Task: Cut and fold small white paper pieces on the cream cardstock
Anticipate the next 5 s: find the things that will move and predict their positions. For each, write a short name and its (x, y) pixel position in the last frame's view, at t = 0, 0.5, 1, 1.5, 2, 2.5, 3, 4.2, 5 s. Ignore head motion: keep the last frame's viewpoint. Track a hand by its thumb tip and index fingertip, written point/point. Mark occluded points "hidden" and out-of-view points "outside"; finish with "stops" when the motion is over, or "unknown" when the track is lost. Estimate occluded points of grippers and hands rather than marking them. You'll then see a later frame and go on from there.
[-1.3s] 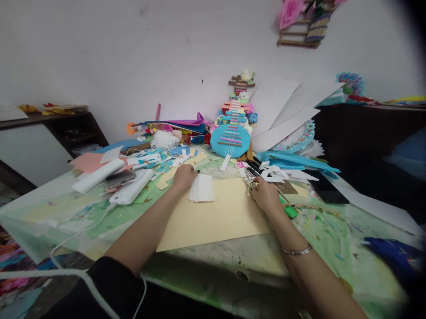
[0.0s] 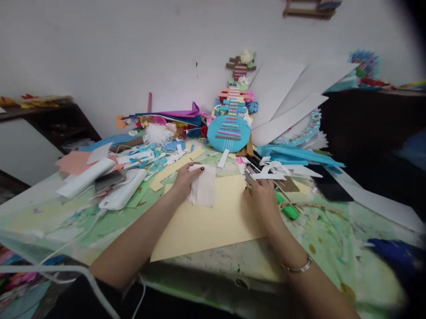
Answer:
stack of small white papers: (204, 185) (208, 197) (217, 197) (222, 185) (218, 186) (206, 176) (190, 187) stops
left hand: (205, 170)/(200, 164) (216, 183)/(209, 170) (227, 184)/(235, 165) (211, 186)/(215, 183) (214, 189)/(213, 175) (203, 177)/(200, 181) (188, 197)/(183, 183) (193, 192)/(195, 196) (191, 192)/(193, 195)
right hand: (249, 188)/(247, 187) (220, 199)/(226, 179) (228, 188)/(230, 177) (234, 186)/(237, 185) (228, 191)/(229, 178) (234, 192)/(232, 186) (250, 193)/(247, 196) (246, 195)/(244, 195) (246, 194)/(244, 194)

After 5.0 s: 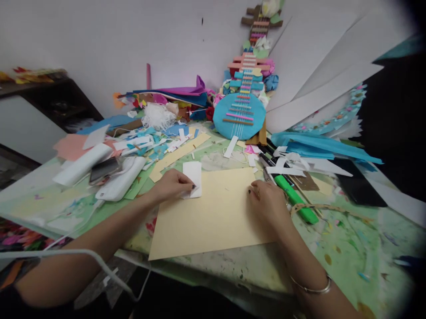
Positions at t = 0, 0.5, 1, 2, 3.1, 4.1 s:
single small white paper piece: hidden (188, 175) (228, 183) (228, 188) stops
left hand: (193, 189)/(195, 191) (198, 173)/(200, 174) (236, 206)/(234, 203) (224, 203)/(229, 209) (225, 200)/(226, 202) (227, 201)/(226, 202)
right hand: (254, 192)/(252, 191) (248, 192)/(243, 180) (241, 201)/(232, 199) (238, 204)/(231, 208) (235, 201)/(232, 198) (235, 201)/(228, 207)

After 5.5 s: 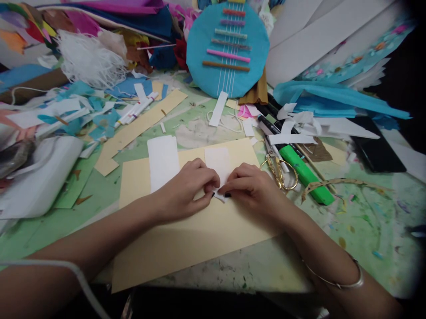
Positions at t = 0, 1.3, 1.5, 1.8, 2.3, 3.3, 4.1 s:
left hand: (210, 190)/(217, 191) (212, 206)/(223, 208) (213, 208)/(225, 208) (215, 211)/(225, 212) (218, 211)/(230, 205) (233, 249)/(230, 209) (240, 261)/(228, 212)
right hand: (230, 187)/(219, 195) (233, 188)/(224, 187) (233, 188)/(224, 186) (233, 188)/(224, 185) (234, 189)/(225, 185) (224, 189)/(231, 189) (235, 182)/(237, 180)

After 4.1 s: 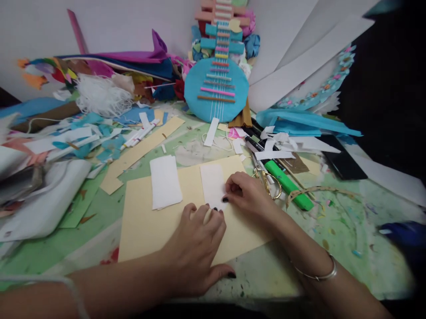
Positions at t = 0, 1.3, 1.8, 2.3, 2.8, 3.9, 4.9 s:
single small white paper piece: (213, 186) (211, 180) (208, 184) (207, 177) (204, 182) (209, 184) (209, 185)
left hand: (236, 267)/(223, 223) (222, 220)/(212, 212) (218, 217)/(214, 208) (194, 190)/(195, 179) (200, 200)/(207, 197) (206, 199)/(211, 203) (203, 199)/(203, 203)
right hand: (228, 195)/(230, 193) (219, 168)/(214, 167) (215, 171)/(211, 171) (228, 184)/(219, 180) (222, 214)/(207, 189) (224, 197)/(213, 204) (223, 197)/(214, 194)

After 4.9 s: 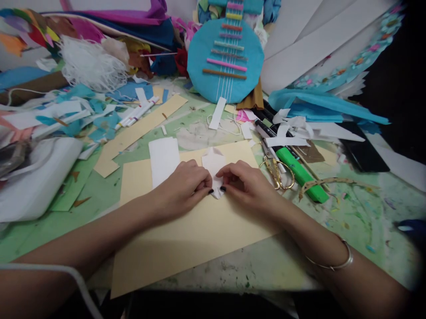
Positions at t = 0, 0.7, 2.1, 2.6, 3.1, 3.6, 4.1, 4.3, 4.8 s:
left hand: (208, 186)/(207, 190) (209, 186)/(207, 190) (213, 214)/(223, 203) (224, 220)/(224, 196) (225, 229)/(225, 198) (216, 219)/(221, 198) (207, 206)/(217, 201) (209, 203)/(218, 198) (203, 193)/(210, 192)
right hand: (230, 185)/(220, 181) (228, 185)/(218, 189) (228, 184)/(221, 182) (229, 184)/(222, 180) (228, 183)/(225, 178) (232, 183)/(226, 183) (225, 199)/(220, 201) (225, 209)/(219, 204) (226, 209)/(218, 205)

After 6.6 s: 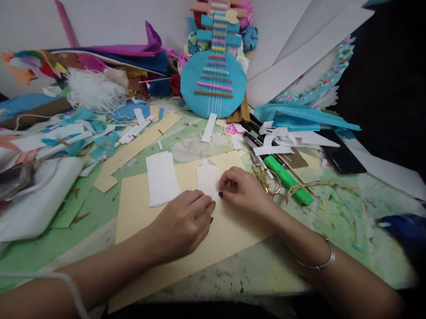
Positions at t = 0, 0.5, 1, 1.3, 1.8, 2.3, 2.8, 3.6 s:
single small white paper piece: (208, 180) (209, 181) (209, 180) (209, 179) (210, 164) (212, 175) (211, 173) (210, 178)
left hand: (212, 218)/(218, 207) (214, 214)/(217, 212) (211, 207)/(207, 214) (211, 207)/(206, 215) (206, 197)/(209, 188) (192, 182)/(194, 186) (193, 181)/(196, 182) (190, 182)/(194, 186)
right hand: (228, 191)/(221, 191) (232, 178)/(224, 174) (214, 165)/(211, 161) (211, 164)/(205, 158) (225, 152)/(223, 149) (233, 169)/(235, 163) (236, 179)/(229, 167) (233, 180)/(224, 181)

